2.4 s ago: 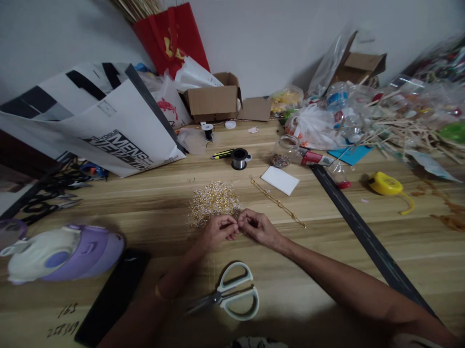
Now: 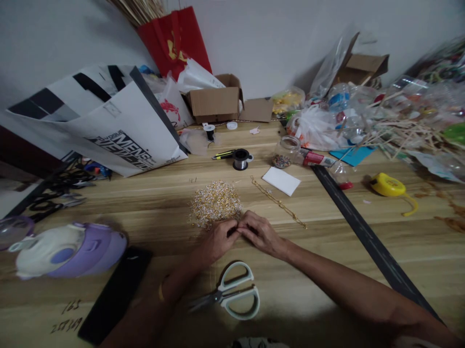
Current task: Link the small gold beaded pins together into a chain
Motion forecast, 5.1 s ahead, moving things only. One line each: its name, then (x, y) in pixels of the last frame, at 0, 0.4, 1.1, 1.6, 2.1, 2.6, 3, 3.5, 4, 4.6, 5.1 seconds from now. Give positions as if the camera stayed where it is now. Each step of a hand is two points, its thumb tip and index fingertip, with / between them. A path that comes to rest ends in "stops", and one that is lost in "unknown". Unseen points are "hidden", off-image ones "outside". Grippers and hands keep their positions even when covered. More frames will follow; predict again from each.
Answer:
left hand: (240, 231)/(236, 238) (241, 229)/(237, 236) (242, 225)/(236, 234) (240, 223)/(236, 232) (241, 226)/(237, 230) stops
right hand: (239, 231)/(239, 233) (243, 229)/(239, 224) (243, 227)/(237, 225) (243, 226)/(241, 230) (243, 227)/(240, 230) (241, 230)/(240, 231) (244, 219)/(244, 223) (241, 221)/(241, 225) (239, 223)/(238, 228) (239, 225)/(240, 229) (240, 227)/(241, 230)

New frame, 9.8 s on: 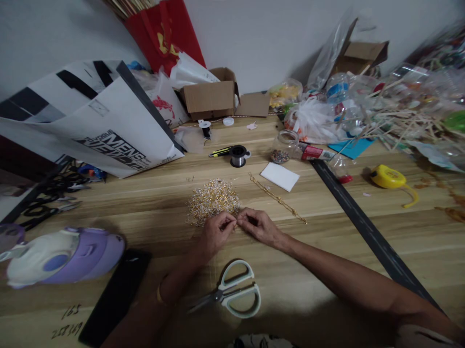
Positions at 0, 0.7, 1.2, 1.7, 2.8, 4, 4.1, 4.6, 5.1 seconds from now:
left hand: (236, 223)/(235, 226) (236, 220)/(232, 223) (234, 216)/(230, 220) (233, 213)/(229, 218) (237, 224)/(233, 221) (237, 230)/(234, 227) (237, 230)/(234, 227) (237, 230)/(233, 229) (239, 224)/(233, 225)

